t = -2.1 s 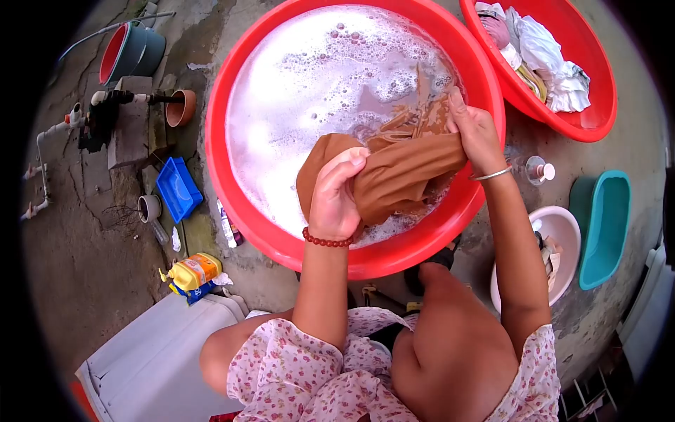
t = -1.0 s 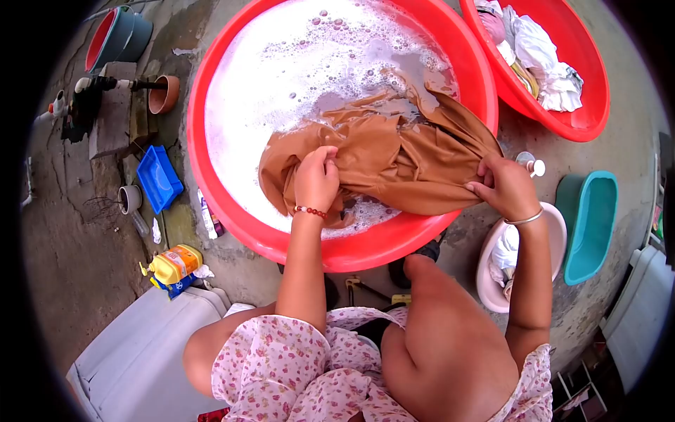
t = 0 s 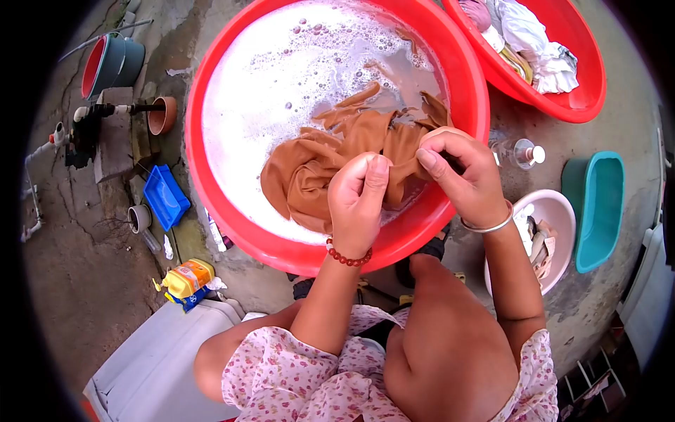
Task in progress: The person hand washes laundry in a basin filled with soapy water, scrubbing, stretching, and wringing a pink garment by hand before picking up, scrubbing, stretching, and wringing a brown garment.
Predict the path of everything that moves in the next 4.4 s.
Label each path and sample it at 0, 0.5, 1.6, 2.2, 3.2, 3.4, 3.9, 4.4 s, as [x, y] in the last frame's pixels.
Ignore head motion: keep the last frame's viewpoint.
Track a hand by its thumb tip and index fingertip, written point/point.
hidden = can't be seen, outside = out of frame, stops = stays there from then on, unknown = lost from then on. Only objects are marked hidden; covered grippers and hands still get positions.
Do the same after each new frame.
brown garment: [356, 146] [355, 148] [365, 156] [366, 156] [379, 159] stops
left hand: [385, 164]/[395, 170] [349, 165]/[376, 174] [341, 167]/[375, 175] [347, 164]/[381, 174] [392, 193]/[392, 199] [390, 196]/[389, 200] [391, 198]/[388, 201] [383, 207]/[381, 198]
right hand: [421, 161]/[422, 159] [348, 187]/[372, 202] [343, 179]/[363, 195] [393, 127]/[412, 169] [424, 204]/[415, 198] [423, 209]/[409, 203] [421, 209]/[412, 205] [428, 212]/[426, 205]

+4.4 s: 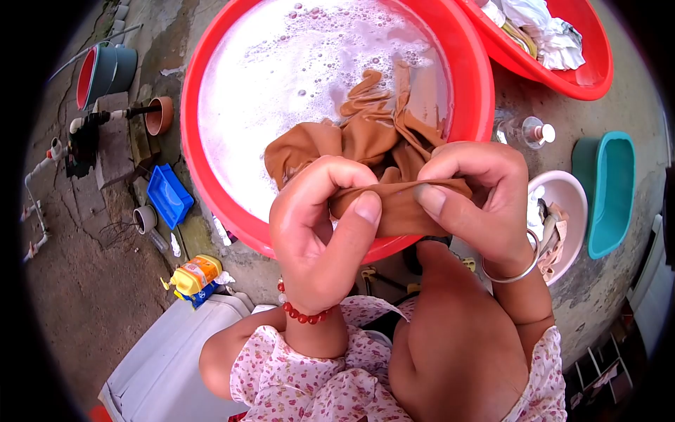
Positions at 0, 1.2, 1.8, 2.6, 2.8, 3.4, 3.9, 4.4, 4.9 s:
left hand: [373, 197]/[372, 187] [390, 221]/[396, 213] [392, 225]/[397, 211] [393, 225]/[398, 215] [395, 225]/[403, 216] [393, 226]/[403, 214] [398, 228]/[405, 215] [401, 223]/[404, 213] [404, 224]/[409, 213]

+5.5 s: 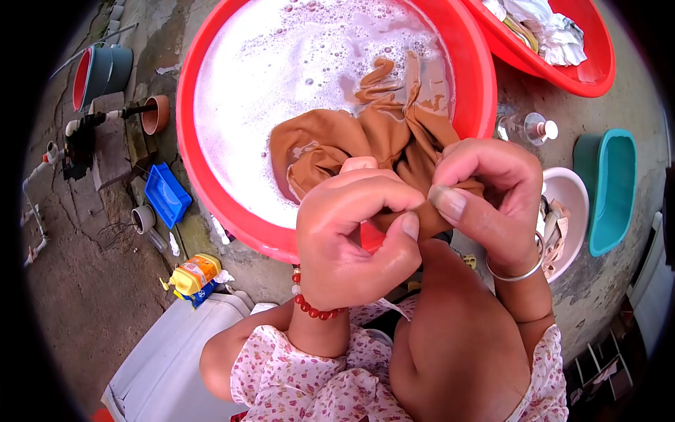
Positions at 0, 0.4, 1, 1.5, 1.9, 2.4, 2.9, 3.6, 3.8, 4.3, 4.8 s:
brown garment: [373, 140] [377, 139] [369, 129] [366, 134] [364, 136] [363, 137] [362, 137] [341, 134] [333, 143] [318, 152] [327, 109]
left hand: [404, 223]/[414, 209] [397, 224]/[407, 214] [376, 188]/[386, 176] [399, 194]/[396, 174] [395, 197]/[392, 180] [387, 206]/[387, 190] [386, 200]/[387, 185] [320, 129]/[343, 133] [346, 143]/[371, 134] [163, 196]/[198, 223] [307, 130]/[304, 123]
right hand: [444, 197]/[442, 195] [444, 201]/[441, 198] [430, 193]/[426, 182] [443, 182]/[437, 169] [432, 195]/[433, 181] [430, 201]/[427, 189] [428, 198]/[428, 187] [346, 179]/[366, 175] [335, 144]/[356, 151] [365, 183]/[352, 140] [424, 93]/[396, 57]

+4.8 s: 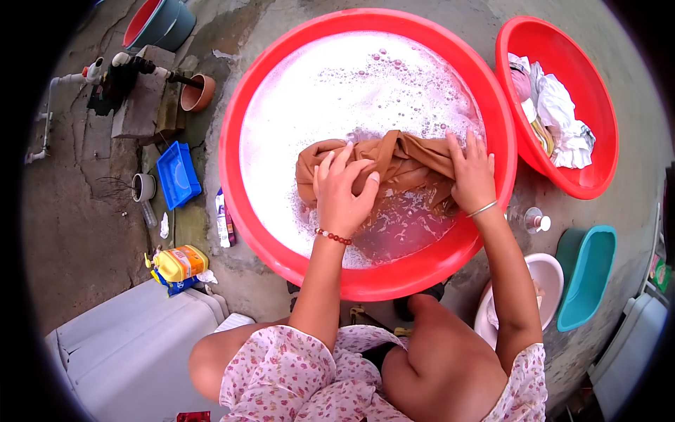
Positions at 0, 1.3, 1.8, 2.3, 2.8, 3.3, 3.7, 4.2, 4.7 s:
brown garment: [385, 164] [380, 169] [359, 175] [372, 185] [360, 175] [369, 180] [373, 189] [382, 189] [361, 168]
left hand: [370, 177]/[366, 169] [373, 179]/[373, 163] [386, 171]/[409, 184] [388, 181]/[405, 171] [370, 171]/[370, 161] [379, 168]/[398, 173] [395, 179]/[409, 173] [384, 171]/[397, 161] [384, 163]/[398, 170]
right hand: [459, 174]/[449, 139] [409, 168]/[419, 157] [408, 196]/[406, 172] [410, 153]/[412, 154] [412, 158]/[424, 152] [410, 188]/[412, 173] [404, 160]/[418, 163] [422, 159]/[430, 166] [414, 180]/[412, 168]

